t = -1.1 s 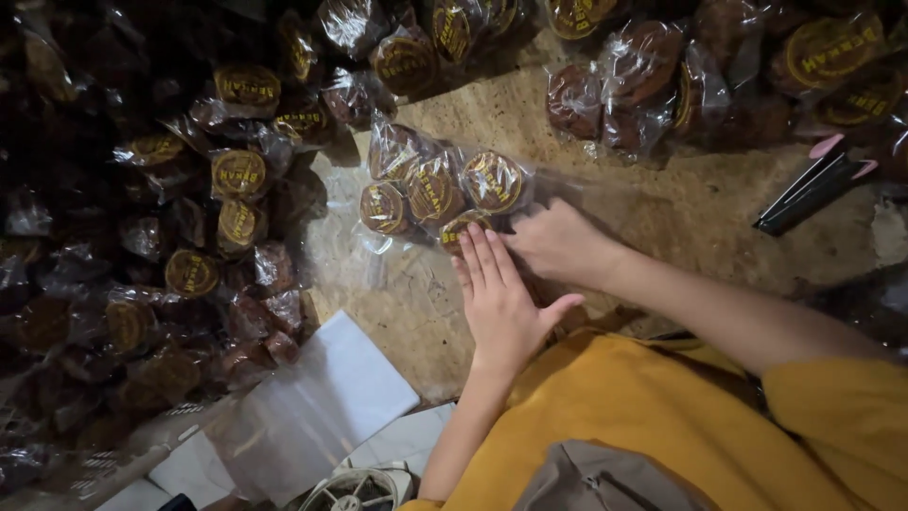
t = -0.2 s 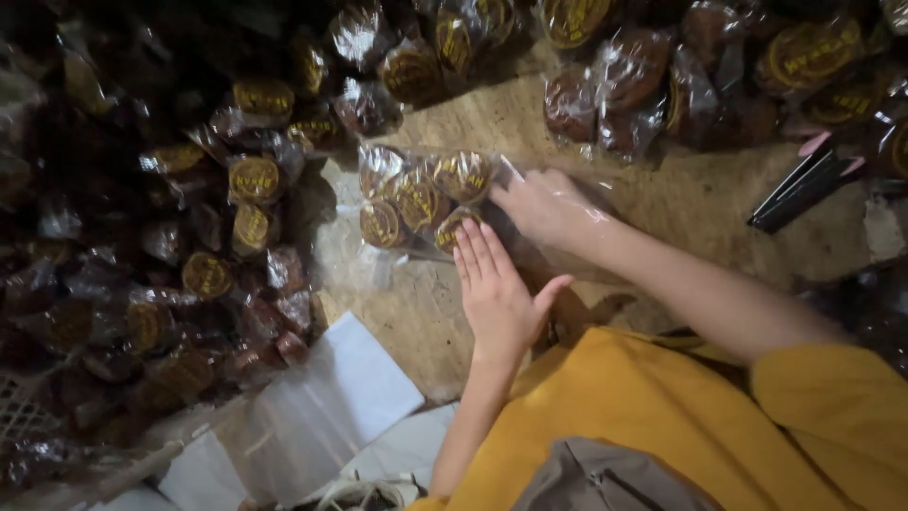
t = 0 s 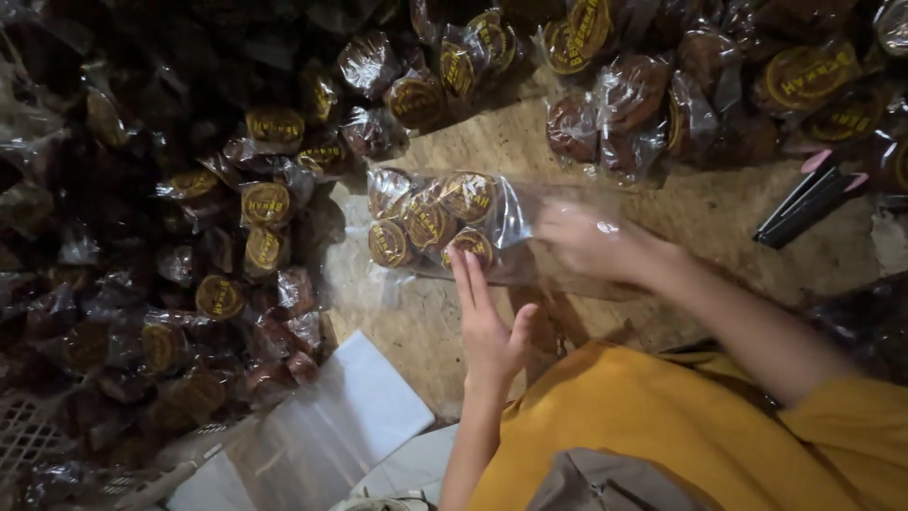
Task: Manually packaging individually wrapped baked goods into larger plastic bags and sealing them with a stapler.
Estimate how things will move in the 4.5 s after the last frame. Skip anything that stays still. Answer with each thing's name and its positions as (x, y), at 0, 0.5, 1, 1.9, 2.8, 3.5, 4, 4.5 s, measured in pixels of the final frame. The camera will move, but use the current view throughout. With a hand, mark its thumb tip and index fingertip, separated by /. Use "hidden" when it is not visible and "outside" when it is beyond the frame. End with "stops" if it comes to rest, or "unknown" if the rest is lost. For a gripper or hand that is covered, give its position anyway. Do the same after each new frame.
clear plastic bag of wrapped round cakes: (437, 223) (430, 259) (534, 282) (524, 282) (552, 326) (583, 310) stops
left hand: (541, 301)/(475, 254) (462, 298)/(385, 279) (537, 318)/(460, 242) (467, 276)/(390, 217) (560, 366)/(557, 323) (600, 344)/(576, 306) (570, 333)/(569, 327) (579, 328)/(573, 328)
right hand: (547, 245)/(543, 238) (483, 335)/(475, 340) (579, 326)/(597, 206) (558, 254)/(545, 265) (576, 345)/(575, 358) (587, 343)/(595, 299) (616, 319)/(622, 311) (640, 302)/(625, 291)

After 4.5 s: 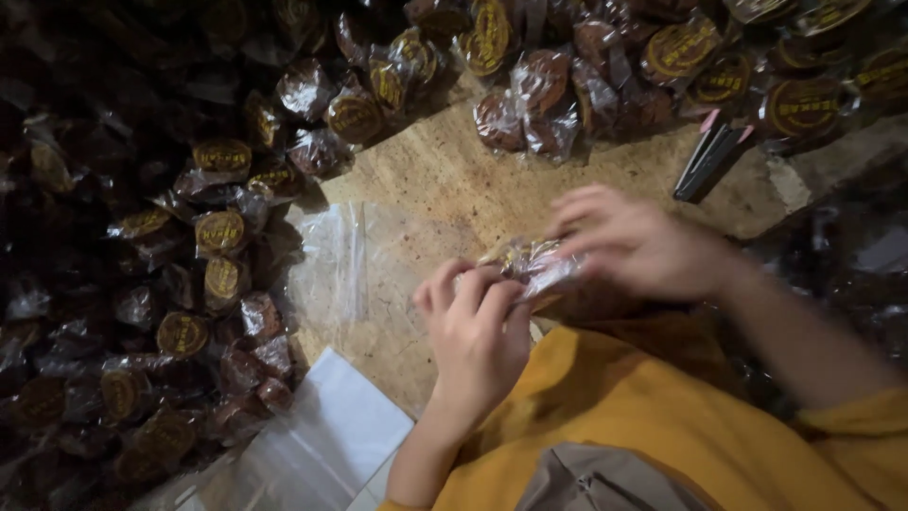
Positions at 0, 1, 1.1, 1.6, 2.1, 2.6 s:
clear plastic bag of wrapped round cakes: (533, 275) (544, 269) (549, 273) (542, 282) (544, 290) (550, 291)
black and pink stapler: (709, 158) (663, 177) (719, 199) (588, 339) (583, 369) (571, 357)
left hand: (526, 292)/(518, 291) (548, 300)/(537, 311) (555, 303)/(542, 316) (570, 335)/(562, 328) (566, 349)/(494, 312) (547, 354)/(506, 316)
right hand: (580, 261)/(565, 255) (642, 200)/(636, 191) (663, 235)/(699, 181) (600, 387)/(558, 308) (591, 428)/(550, 352) (530, 358)/(555, 341)

